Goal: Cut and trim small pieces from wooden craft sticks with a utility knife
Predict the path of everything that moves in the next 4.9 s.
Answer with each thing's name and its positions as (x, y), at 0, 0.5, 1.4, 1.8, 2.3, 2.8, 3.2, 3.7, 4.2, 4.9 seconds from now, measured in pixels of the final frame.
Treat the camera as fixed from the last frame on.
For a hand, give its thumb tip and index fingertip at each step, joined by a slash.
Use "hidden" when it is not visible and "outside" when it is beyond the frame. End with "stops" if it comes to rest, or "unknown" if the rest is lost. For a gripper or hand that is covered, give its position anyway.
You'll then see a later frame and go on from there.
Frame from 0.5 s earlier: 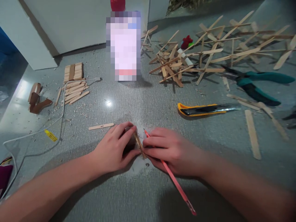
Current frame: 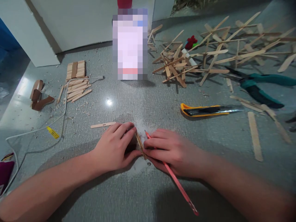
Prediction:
pink pencil: (169, 170) (164, 163) (161, 164) (172, 154) (161, 159) (161, 158) (166, 155) (162, 158) stops
thin metal ruler: (139, 145) (137, 145) (136, 146) (135, 144) (136, 143) (136, 142) stops
left hand: (144, 154)/(136, 131) (141, 154)/(136, 134) (139, 160)/(138, 138) (140, 161)/(138, 136) (139, 157)/(136, 133) (138, 152)/(136, 130) (139, 155)/(137, 129) (138, 156)/(136, 130) (139, 154)/(136, 129) (139, 155)/(139, 129)
right hand: (147, 155)/(150, 160) (150, 147)/(140, 144) (147, 148)/(138, 144) (154, 143)/(143, 141) (147, 145)/(138, 141) (149, 144)/(140, 143) (153, 142)/(145, 144) (150, 146)/(141, 146) stops

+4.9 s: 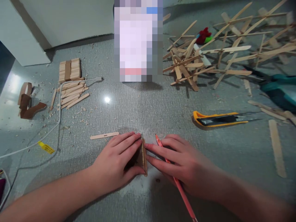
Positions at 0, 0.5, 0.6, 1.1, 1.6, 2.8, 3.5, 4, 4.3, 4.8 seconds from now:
pink pencil: (174, 177) (191, 176) (201, 178) (200, 181) (198, 178) (198, 176) stops
left hand: (147, 173)/(146, 142) (148, 173)/(144, 142) (148, 172)/(143, 142) (148, 171)/(143, 142) (146, 170)/(143, 143) (145, 167)/(144, 146) stops
right hand: (162, 162)/(147, 160) (167, 163)/(152, 158) (174, 164)/(155, 157) (161, 161)/(172, 171) (159, 159)/(171, 168) (158, 158)/(173, 168) (159, 158)/(174, 168) (159, 161)/(178, 173) (159, 159)/(176, 171) (158, 158)/(174, 169)

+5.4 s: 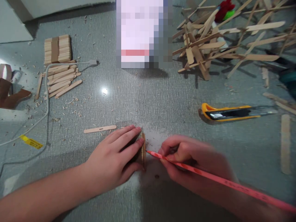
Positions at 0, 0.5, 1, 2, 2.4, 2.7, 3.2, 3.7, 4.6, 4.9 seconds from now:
pink pencil: (206, 175) (175, 181) (176, 179) (177, 175) (178, 175) stops
thin metal ruler: (142, 150) (141, 150) (137, 144) (135, 143) (136, 145) hidden hidden hidden hidden hidden
left hand: (143, 164)/(144, 141) (144, 165)/(141, 142) (140, 159)/(134, 147) (140, 166)/(144, 154) (136, 166)/(141, 157) (140, 167)/(142, 154) (139, 168)/(142, 157) (139, 166)/(141, 156) (138, 167)/(144, 154) (138, 167)/(145, 155)
right hand: (161, 156)/(178, 169) (161, 162)/(145, 152) (161, 158)/(147, 153) (162, 156)/(145, 150) (162, 156)/(147, 151) (162, 156)/(148, 154) stops

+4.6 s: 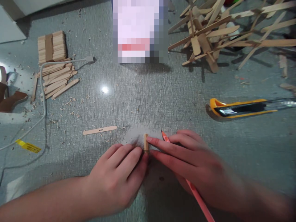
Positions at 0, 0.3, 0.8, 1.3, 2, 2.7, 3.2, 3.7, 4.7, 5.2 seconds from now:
pink pencil: (187, 179) (188, 180) (216, 163) (214, 170) (214, 171) (214, 166) (213, 172) (214, 181) (218, 173) (214, 172)
left hand: (141, 170)/(147, 156) (141, 170)/(148, 156) (142, 170)/(148, 157) (140, 170)/(147, 156) (141, 171)/(148, 156) (141, 171)/(147, 155) (142, 170)/(148, 156) (141, 170)/(147, 157) (141, 174)/(148, 160) (142, 176)/(149, 161)
right hand: (168, 156)/(152, 159) (168, 157)/(153, 159) (165, 148)/(172, 154) (163, 152)/(177, 163) (162, 152)/(176, 165) (162, 151)/(177, 163) (162, 154)/(177, 166) (161, 157)/(159, 158) (161, 154)/(158, 154) (161, 153)/(156, 154)

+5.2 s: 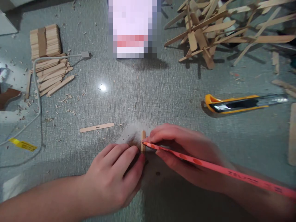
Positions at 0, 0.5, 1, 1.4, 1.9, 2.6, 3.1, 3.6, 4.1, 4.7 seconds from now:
pink pencil: (207, 165) (208, 165) (206, 176) (206, 176) (207, 175) (209, 175) (207, 175) (203, 176) (179, 176) (179, 178)
thin metal ruler: hidden hidden hidden hidden hidden hidden hidden hidden (131, 141) (138, 145)
right hand: (157, 149)/(153, 150) (160, 150)/(159, 154) (159, 158)/(171, 167) (159, 157)/(173, 168) (157, 156)/(171, 166) (159, 154)/(170, 165) (158, 154)/(168, 165) (161, 152)/(161, 159) (162, 152)/(143, 146) (164, 152)/(142, 145)

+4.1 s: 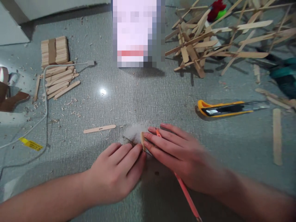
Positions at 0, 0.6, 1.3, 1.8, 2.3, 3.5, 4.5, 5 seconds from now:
pink pencil: (176, 173) (177, 175) (178, 177) (181, 180) (179, 179) (183, 200) (183, 205) (181, 201)
small wooden craft stick: (143, 147) (145, 151) (145, 151) (146, 152) (145, 154) (145, 155) stops
thin metal ruler: (132, 142) (139, 145) (142, 152) (141, 158) (142, 160) (142, 156) stops
left hand: (139, 165)/(145, 155) (139, 168)/(144, 156) (145, 168)/(141, 141) (147, 179)/(137, 142) (146, 177)/(144, 150) (152, 178)/(141, 149) (151, 176)/(142, 148) (149, 171)/(141, 145)
right hand: (161, 152)/(144, 146) (163, 152)/(142, 146) (162, 152)/(142, 146) (158, 151)/(147, 148) (156, 154)/(147, 150) (156, 170)/(158, 171) (155, 175)/(149, 171) (157, 175)/(148, 170)

